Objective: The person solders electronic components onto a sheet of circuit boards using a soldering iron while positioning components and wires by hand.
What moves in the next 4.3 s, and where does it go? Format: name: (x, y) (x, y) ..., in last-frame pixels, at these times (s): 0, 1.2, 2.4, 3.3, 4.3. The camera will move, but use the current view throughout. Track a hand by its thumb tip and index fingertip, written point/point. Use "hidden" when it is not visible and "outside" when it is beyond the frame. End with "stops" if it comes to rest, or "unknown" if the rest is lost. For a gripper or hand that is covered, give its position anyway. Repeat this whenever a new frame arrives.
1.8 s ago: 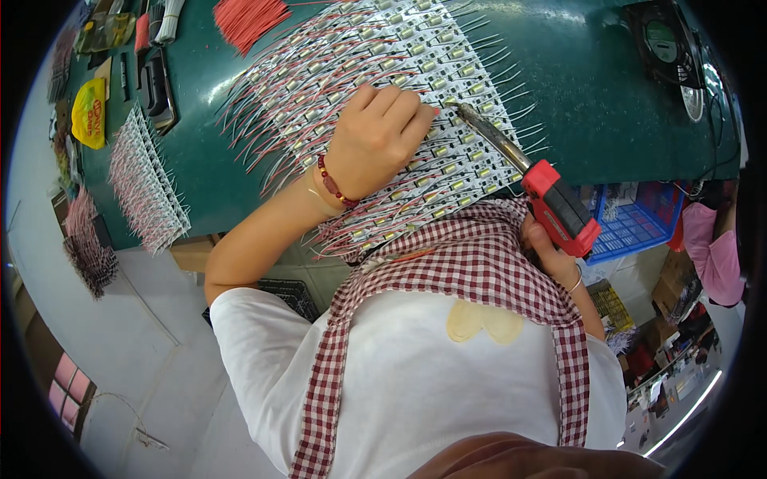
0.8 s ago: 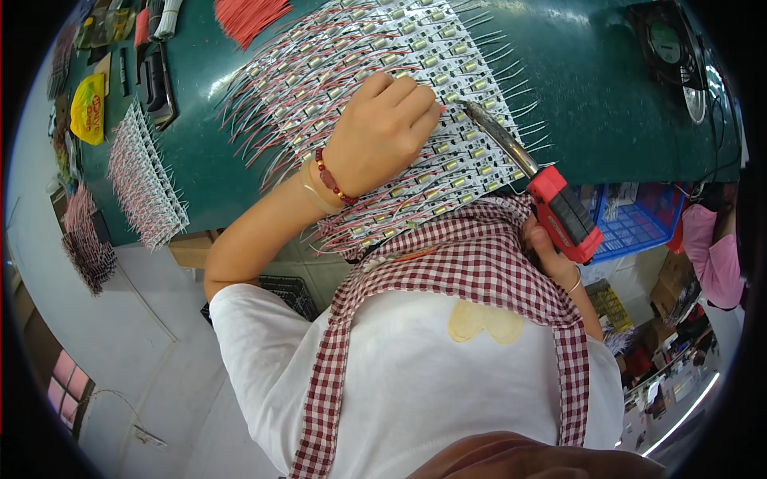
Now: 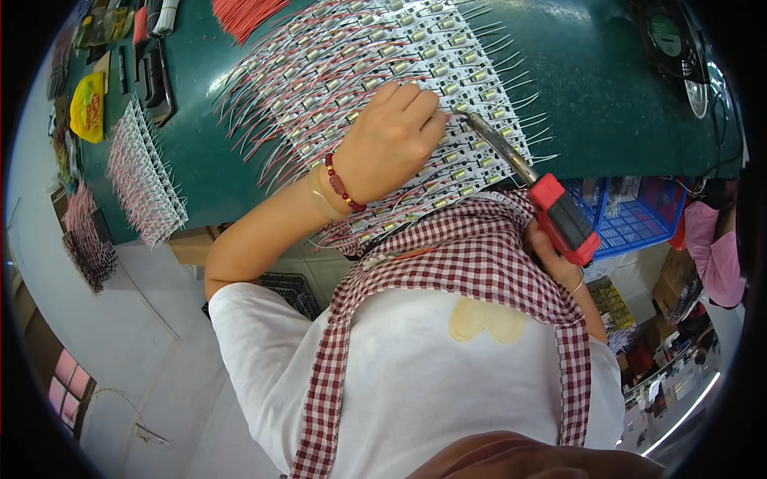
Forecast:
red soldering gun: (550, 202) (556, 205) (545, 214) (554, 225) (555, 229)
small bunch of white wires: (451, 115) (451, 113) (459, 131) (465, 147) (467, 145)
left hand: (424, 128)/(445, 117) (431, 127)/(438, 118) (435, 146)/(453, 134) (440, 164)/(453, 152) (442, 161)/(458, 150)
right hand: (526, 237)/(530, 222) (530, 237)/(532, 225) (530, 242)/(532, 227) (534, 253)/(538, 240) (532, 254)/(538, 240)

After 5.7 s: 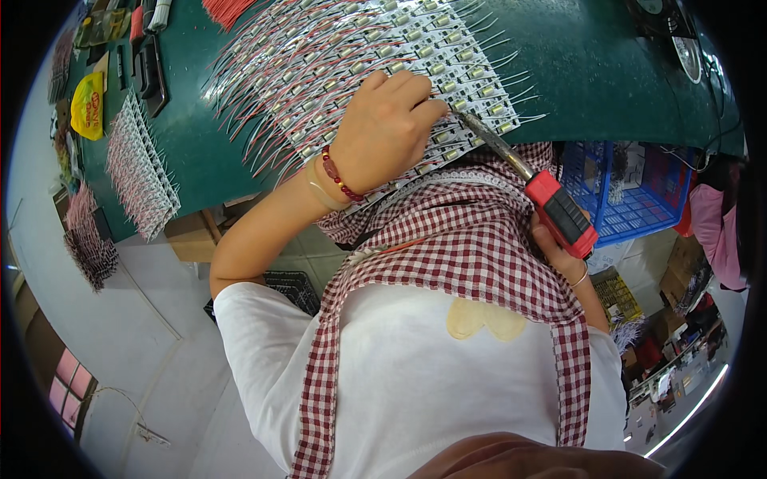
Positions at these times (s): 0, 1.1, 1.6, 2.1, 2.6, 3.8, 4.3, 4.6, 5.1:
red soldering gun: (546, 199) (555, 200) (553, 200) (564, 210) (551, 212) (563, 216) (554, 214) stops
small bunch of white wires: (448, 109) (449, 110) (448, 107) (458, 127) (456, 127) hidden hidden hidden hidden
left hand: (424, 117)/(441, 113) (425, 121)/(439, 113) (421, 117)/(440, 112) (435, 133)/(453, 129) (436, 136)/(451, 130) (433, 131)/(437, 125) (440, 131)/(439, 130) (440, 126)/(438, 123) (438, 125)/(433, 122)
right hand: (529, 230)/(535, 204) (531, 233)/(535, 217) (531, 233)/(534, 217) (541, 240)/(540, 231) (531, 242)/(536, 229) (538, 245)/(537, 237) (531, 244)/(536, 232) stops

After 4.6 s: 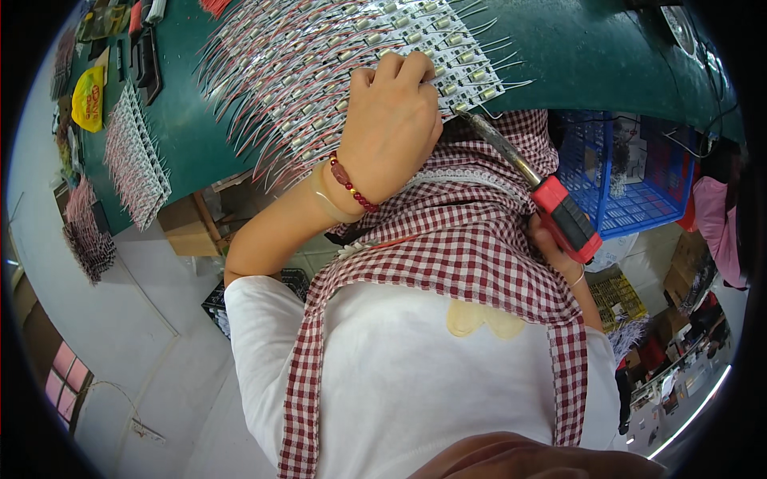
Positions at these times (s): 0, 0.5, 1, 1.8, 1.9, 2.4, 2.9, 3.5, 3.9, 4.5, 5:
red soldering gun: (554, 205) (555, 204) (559, 198) (571, 18) (574, 30) (578, 37) (579, 40) (580, 41) (580, 42) (578, 40) (553, 43)
wired circuit board sheet: (361, 60) (358, 59) (359, 59) (349, 59) (345, 61) (336, 68) stops
left hand: (428, 108)/(426, 105) (427, 107)/(421, 104) (424, 109)/(421, 105) outside outside outside outside outside outside outside outside
right hand: (528, 233)/(534, 221) (528, 233)/(533, 224) (534, 225)/(535, 218) (565, 37)/(534, 15) (561, 51)/(536, 28) (554, 57)/(536, 28) (554, 61)/(538, 30) unknown

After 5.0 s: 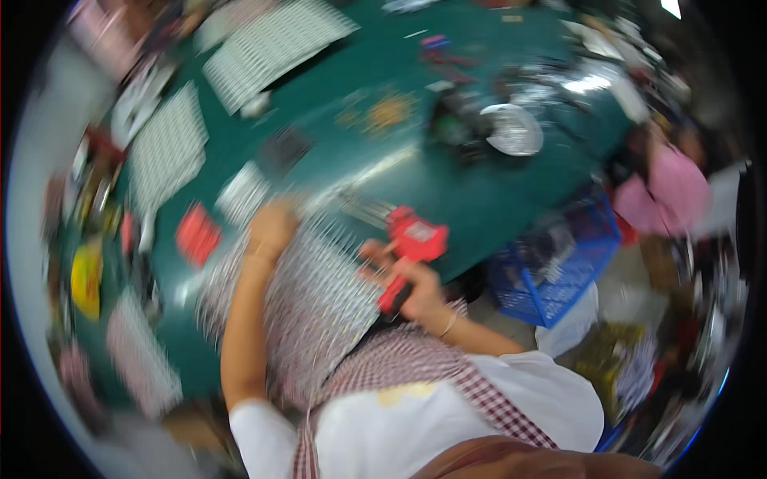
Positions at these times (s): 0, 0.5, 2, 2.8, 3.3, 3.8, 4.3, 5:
left hand: (299, 217)/(289, 215) (261, 250)/(252, 253) (307, 238)/(298, 241) (284, 256)/(275, 259) (308, 247)/(301, 250) (304, 269)/(298, 269) (306, 286)/(300, 290) (338, 264)/(331, 265)
right hand: (402, 265)/(392, 249) (384, 269)/(376, 257) (399, 258)/(387, 246) unknown

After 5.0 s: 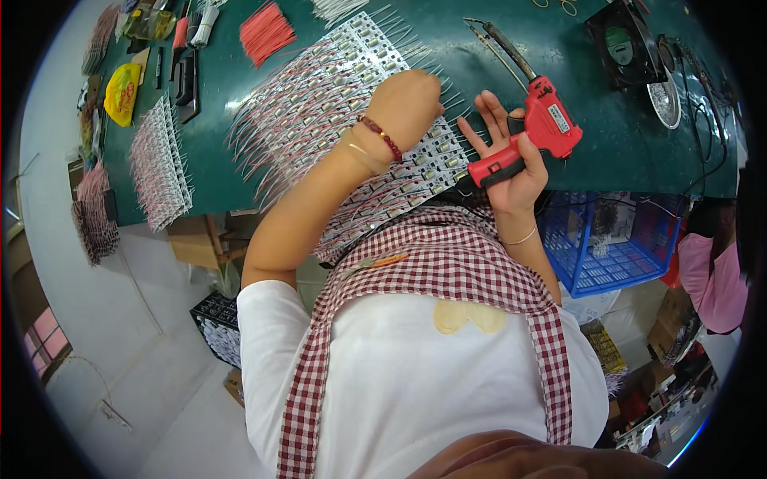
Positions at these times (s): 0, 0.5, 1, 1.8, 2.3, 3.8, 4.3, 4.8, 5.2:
red soldering gun: hidden hidden (550, 121) (550, 122) hidden (559, 130) (528, 141) (538, 143) (553, 165)
wired circuit board sheet: (361, 128) (361, 128) (361, 128) (361, 128) (361, 128) (361, 128) (361, 128) (346, 142) (342, 131)
left hand: (438, 103)/(428, 101) (399, 109)/(397, 105) (443, 123)/(436, 114) (393, 133)/(385, 136) (433, 135)/(422, 138) (454, 165)/(447, 164) (411, 183)/(403, 189) (437, 214)/(451, 182) (383, 212)/(387, 192)

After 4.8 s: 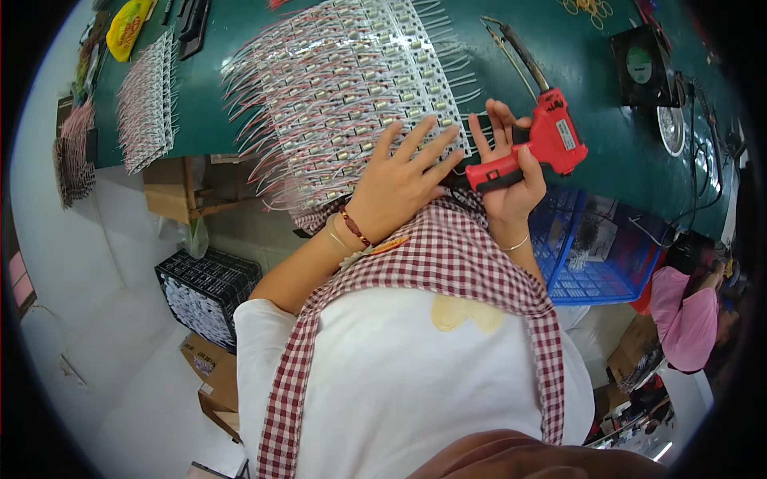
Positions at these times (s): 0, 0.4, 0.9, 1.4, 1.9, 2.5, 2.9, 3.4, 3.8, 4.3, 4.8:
red soldering gun: (554, 134) (565, 159) (642, 154) (649, 140) (645, 151) (643, 165) (644, 167) (645, 170) (648, 167) (642, 164) (641, 155)
left hand: (436, 189)/(459, 157) (383, 174)/(392, 153) outside outside outside outside outside outside outside outside outside
right hand: (522, 148)/(523, 121) (539, 176)/(536, 148) (621, 162)/(617, 131) (626, 147)/(624, 119) (621, 155)/(621, 129) (617, 167)/(621, 146) unknown

